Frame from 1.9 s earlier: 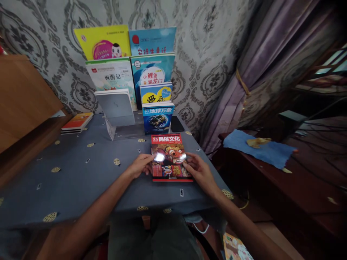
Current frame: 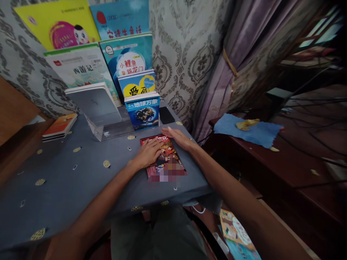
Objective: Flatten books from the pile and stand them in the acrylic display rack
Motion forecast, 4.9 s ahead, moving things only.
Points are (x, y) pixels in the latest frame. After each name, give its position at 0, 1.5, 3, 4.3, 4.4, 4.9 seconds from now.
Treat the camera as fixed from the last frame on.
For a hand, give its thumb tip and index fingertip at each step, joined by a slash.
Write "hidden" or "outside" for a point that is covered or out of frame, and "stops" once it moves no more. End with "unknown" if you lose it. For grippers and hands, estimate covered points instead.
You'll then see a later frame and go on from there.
red folk culture book: (162, 157) (162, 155) (160, 156) (137, 138) (138, 138) (125, 139)
left hand: (161, 150)/(165, 144) (143, 145)/(148, 139) (143, 146)/(142, 137) (116, 132)/(127, 132) (116, 132)/(126, 132) (103, 131)/(115, 129)
right hand: (167, 126)/(159, 130) (138, 188)/(135, 171) (164, 158)/(164, 145) (150, 141)/(146, 137) (151, 142)/(147, 137) (139, 144)/(135, 139)

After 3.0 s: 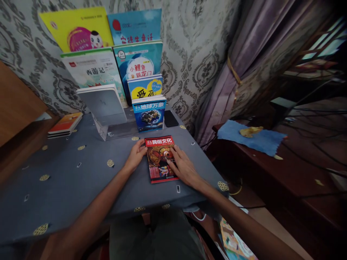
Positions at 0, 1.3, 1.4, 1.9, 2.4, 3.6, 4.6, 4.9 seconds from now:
red folk culture book: (163, 158) (142, 139) (143, 140) (130, 140) (104, 134) (102, 132) (97, 100) (101, 101)
left hand: (147, 147)/(146, 139) (122, 133)/(132, 133) (122, 133)/(131, 133) (109, 131)/(120, 129) unknown
right hand: (168, 160)/(167, 148) (155, 142)/(151, 138) (156, 143)/(152, 139) (144, 145)/(140, 140) (124, 139)/(119, 137) (125, 132)/(117, 126) (117, 104)/(114, 94) (117, 108)/(117, 93)

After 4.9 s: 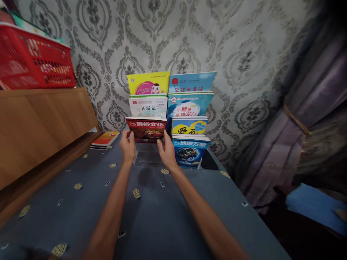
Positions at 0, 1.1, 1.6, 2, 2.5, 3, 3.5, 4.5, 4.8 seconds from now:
left hand: (132, 131)/(133, 132) (134, 134)/(135, 134) (134, 136)/(135, 132) (134, 136)/(135, 134) (136, 134)/(134, 121) (138, 130)/(138, 117) (139, 130)/(138, 117) unknown
right hand: (159, 140)/(162, 127) (157, 143)/(160, 130) (156, 145)/(160, 134) (157, 145)/(159, 134) (156, 146)/(159, 134) (156, 146)/(158, 134) (159, 142)/(161, 129) (156, 144)/(155, 133) (156, 144)/(155, 135)

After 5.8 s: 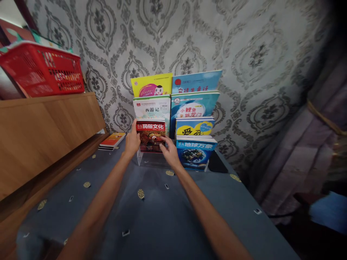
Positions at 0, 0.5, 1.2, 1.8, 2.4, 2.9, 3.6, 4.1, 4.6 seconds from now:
left hand: (138, 134)/(135, 119) (137, 134)/(133, 119) (131, 146)/(128, 133) (122, 161)/(123, 158) (115, 149)/(113, 144) (117, 146)/(113, 142) (116, 146)/(115, 146) (114, 147)/(114, 149) (117, 148)/(115, 145)
right hand: (160, 144)/(158, 137) (161, 144)/(159, 137) (158, 153)/(156, 144) (144, 189)/(139, 184) stops

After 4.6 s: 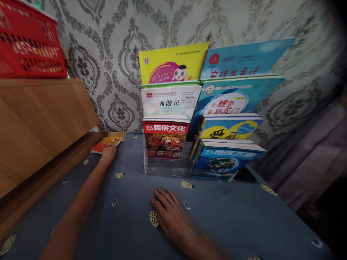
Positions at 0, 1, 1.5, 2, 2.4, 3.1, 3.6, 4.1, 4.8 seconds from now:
orange paperback book: (107, 144) (108, 167) (112, 174) (116, 196) (133, 221) outside outside outside outside
left hand: (113, 151)/(111, 147) (106, 160)/(101, 163) (118, 157)/(118, 158) (110, 175)/(108, 173) (119, 197)/(115, 193) (169, 228)/(168, 210) (185, 232)/(189, 214) outside/(203, 241) (210, 230)/(217, 220)
right hand: (156, 211)/(149, 201) (155, 210)/(148, 201) (155, 211)/(148, 202) (163, 201)/(154, 194) (183, 209)/(173, 201) (212, 231)/(196, 219) (188, 248)/(182, 215) (243, 243)/(228, 216) outside

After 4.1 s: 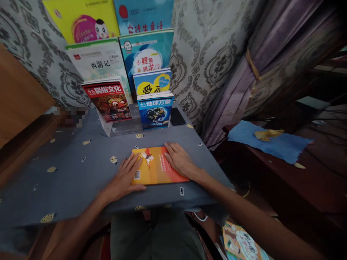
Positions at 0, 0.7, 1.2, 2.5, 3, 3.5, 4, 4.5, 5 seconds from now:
orange paperback book: (159, 165) (171, 165) (171, 165) (170, 165) (171, 164) (171, 183) (177, 181) (166, 153) (166, 160)
left hand: (144, 184)/(143, 158) (149, 153)/(155, 147) (150, 154)/(155, 148) (175, 172)/(182, 161) (190, 199)/(199, 181) (184, 220)/(201, 203) (175, 189)/(169, 183) (161, 124)/(157, 130) (150, 145)/(151, 140)
right hand: (165, 153)/(163, 144) (179, 187)/(184, 168) (160, 170)/(158, 155) (171, 141)/(165, 136) (168, 146)/(164, 138) (170, 164)/(164, 153) (195, 179)/(174, 168) (180, 164)/(178, 156) (179, 164)/(178, 161)

